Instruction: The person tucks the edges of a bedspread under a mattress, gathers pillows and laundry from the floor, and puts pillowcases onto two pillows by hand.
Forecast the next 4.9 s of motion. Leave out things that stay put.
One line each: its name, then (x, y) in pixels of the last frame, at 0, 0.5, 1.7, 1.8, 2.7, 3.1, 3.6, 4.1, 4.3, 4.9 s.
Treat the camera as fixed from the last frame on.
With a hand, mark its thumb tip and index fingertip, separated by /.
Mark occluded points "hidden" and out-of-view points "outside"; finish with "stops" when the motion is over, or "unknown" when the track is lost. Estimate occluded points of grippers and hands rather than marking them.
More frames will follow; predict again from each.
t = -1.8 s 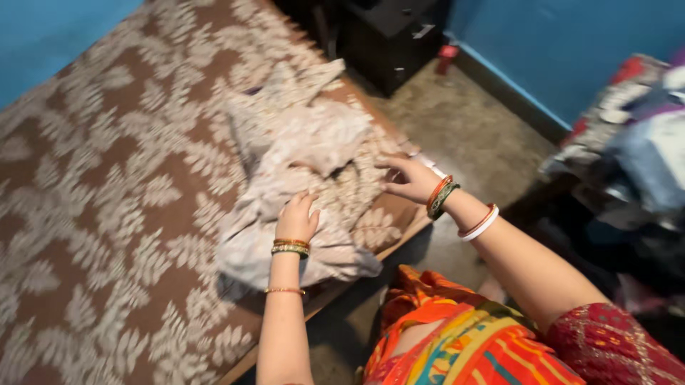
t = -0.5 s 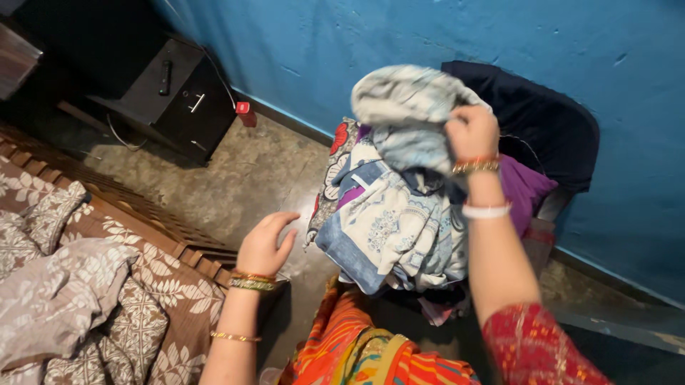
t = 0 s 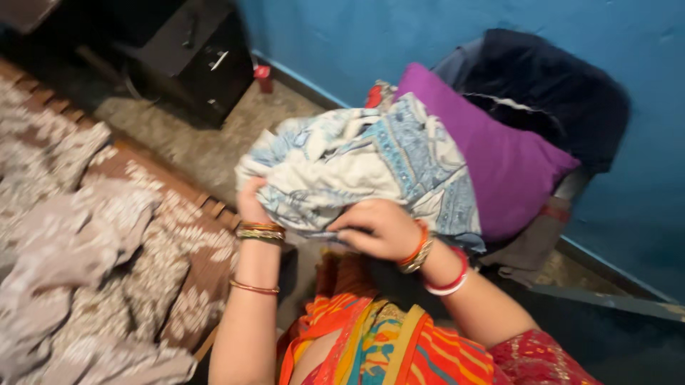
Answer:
blue and white patterned sheet: (348, 171) (105, 263) (96, 342) stops
purple pillow: (498, 166) (498, 166) (498, 166) (468, 168) (380, 134) (87, 250) (58, 307) (10, 329) stops
grey pillow with red and white flowers: (379, 96) (379, 96) (379, 96) (379, 96) (379, 96) (379, 96) (379, 96) (379, 96) (379, 96) (422, 155)
left hand: (265, 179)/(273, 166) outside (268, 227)/(266, 214) (275, 224)/(274, 210) (291, 215)/(323, 192) (121, 253)/(156, 215) (94, 361)/(114, 330) (164, 266)/(175, 249) (197, 241)/(210, 228) (267, 222)/(276, 213)
right hand: (345, 235)/(334, 229) (300, 241)/(285, 204) (354, 209)/(359, 165) (379, 211)/(389, 165) (440, 144)/(451, 146) (43, 379)/(67, 340) (153, 314)/(150, 317) (255, 243)/(253, 236) (325, 211)/(328, 175) (414, 191)/(411, 180)

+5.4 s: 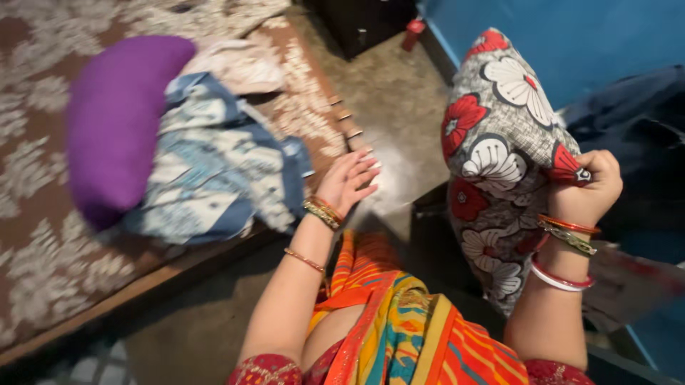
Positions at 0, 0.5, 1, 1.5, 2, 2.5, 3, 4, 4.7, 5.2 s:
blue and white patterned sheet: (212, 166) (212, 166) (212, 166) (212, 166) (212, 166) (212, 166) (212, 166) (34, 101) (7, 89) outside
purple pillow: (118, 123) (118, 123) (118, 123) (118, 123) (119, 110) outside outside stops
grey pillow with red and white flowers: (503, 160) (201, 188) outside outside stops
brown leaf-print pillowcase: (238, 66) (238, 66) (238, 66) (238, 66) (238, 66) (238, 66) (238, 66) (238, 66) (238, 66) (172, 56)
left hand: (354, 154)/(366, 151) (200, 188)/(213, 185) outside (40, 175)/(44, 169) (94, 151)/(106, 149) outside outside/(15, 112) outside/(8, 86) (139, 132)/(149, 120) outside
right hand: (560, 161)/(570, 173) (267, 182)/(269, 182) outside (51, 107)/(47, 73) (114, 119)/(118, 104) outside (218, 125)/(239, 101) (209, 121)/(216, 87) (76, 120)/(78, 117) (184, 77)/(175, 56)

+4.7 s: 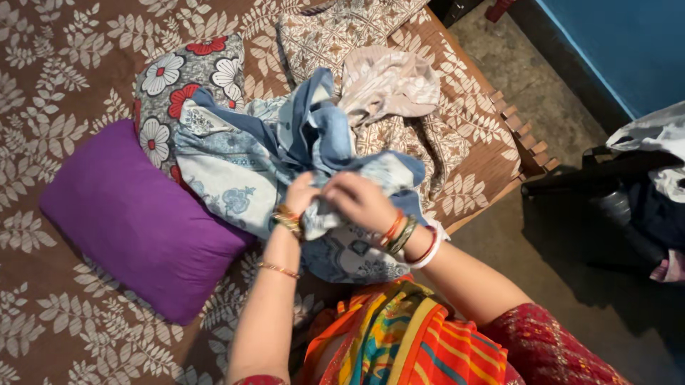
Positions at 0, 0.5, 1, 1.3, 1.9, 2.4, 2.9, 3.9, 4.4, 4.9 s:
blue and white patterned sheet: (305, 176) (252, 194) (260, 196) (212, 368) stops
brown leaf-print pillowcase: (387, 86) (372, 104) (415, 41) (299, 108) (274, 171) (269, 157) (234, 170) (265, 142) (295, 173) (277, 188)
left hand: (322, 189)/(322, 173) (168, 212)/(177, 193) (288, 180)/(248, 156) (326, 160)/(296, 135) (209, 165)/(257, 155) (277, 190)/(226, 148) (164, 188)/(174, 169) (148, 188)/(130, 179) (187, 203)/(208, 188) (189, 198)/(228, 165)
right hand: (334, 195)/(333, 192) (383, 124)/(373, 103) (361, 85)/(353, 29) (303, 119)/(287, 28) (299, 203)/(280, 162) (276, 174)/(258, 159) (297, 140)/(260, 100) (359, 87)/(354, 68) (383, 97)/(360, 98) (370, 133)/(357, 122)

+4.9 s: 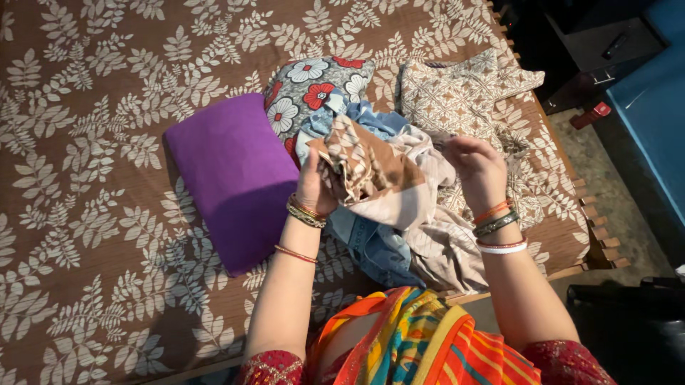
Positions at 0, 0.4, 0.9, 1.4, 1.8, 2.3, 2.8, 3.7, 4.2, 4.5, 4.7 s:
brown leaf-print pillowcase: (375, 173) (408, 157) (431, 180) (367, 174) (382, 150) (430, 153) (419, 146) (362, 175) (387, 184) (369, 163) (378, 156)
left hand: (312, 151)/(345, 140) (400, 184)/(425, 168) (348, 285)/(376, 275) (316, 146)/(310, 135) (268, 169)/(265, 165) (399, 173)/(415, 197) (378, 178)/(374, 174) (332, 149)/(359, 140) (335, 141)/(352, 131) (361, 145)/(376, 143) (366, 158)/(370, 157)
right hand: (464, 160)/(456, 147) (392, 148)/(378, 132) (409, 113)/(395, 101) (383, 153)/(368, 145) (495, 111)/(476, 102) (470, 129)/(470, 123) (457, 136)/(463, 115) (399, 178)/(388, 154) (432, 125)/(439, 124) (381, 179)/(388, 149) (421, 152)/(417, 141)

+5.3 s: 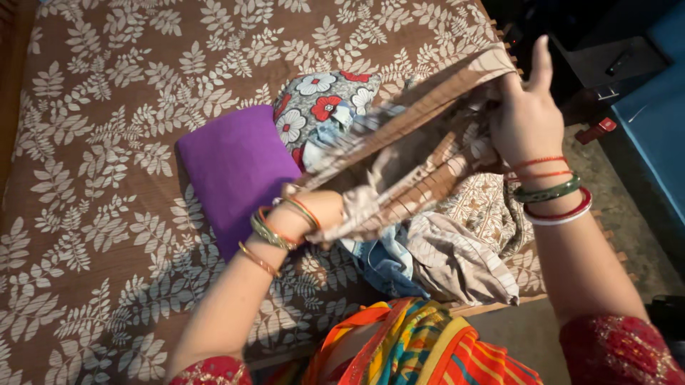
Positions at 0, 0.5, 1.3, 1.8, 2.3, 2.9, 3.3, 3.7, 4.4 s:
brown leaf-print pillowcase: (407, 155) (413, 138) (357, 180) (394, 175) (342, 183) (373, 163) (343, 156) (375, 112) (402, 191)
left hand: (345, 192)/(353, 184) (319, 192)/(312, 167) (245, 135)/(251, 114) (244, 220)/(303, 186) (226, 110)/(242, 102) (210, 111)/(232, 114) (137, 90)/(163, 94) (205, 21)/(216, 50) (320, 217)/(316, 227)
right hand: (504, 108)/(501, 76) (500, 96)/(509, 81) (489, 145)/(487, 136) (529, 90)/(513, 99) (470, 216)/(437, 192) (525, 89)/(503, 104) (549, 106)/(531, 86) (562, 20)/(550, 25) (513, 230)/(500, 229)

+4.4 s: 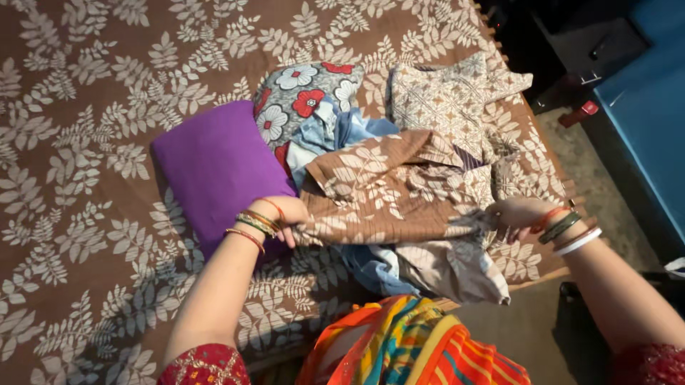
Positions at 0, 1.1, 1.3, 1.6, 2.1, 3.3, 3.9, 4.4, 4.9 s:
brown leaf-print pillowcase: (391, 190) (434, 148) (426, 150) (422, 151) (419, 157) (468, 124) stops
brown leaf-print pillowcase: (452, 269) (452, 269) (452, 269) (452, 269) (452, 269) (534, 169) (396, 183) (376, 201) (358, 181)
left hand: (309, 220)/(305, 230) (348, 223)/(344, 219) (347, 232)/(342, 224) (337, 225)/(337, 217) (333, 225)/(336, 221) (374, 212)/(374, 198) (348, 140)/(326, 114) (290, 140)/(336, 135) (199, 154)/(246, 115)
right hand: (501, 226)/(489, 226) (525, 226)/(522, 223) (503, 241)/(503, 238) (500, 231)/(502, 228) (498, 238)/(497, 235) (622, 107)/(667, 20) (425, 173)/(435, 97) (401, 168)/(432, 101) (455, 159)/(452, 130)

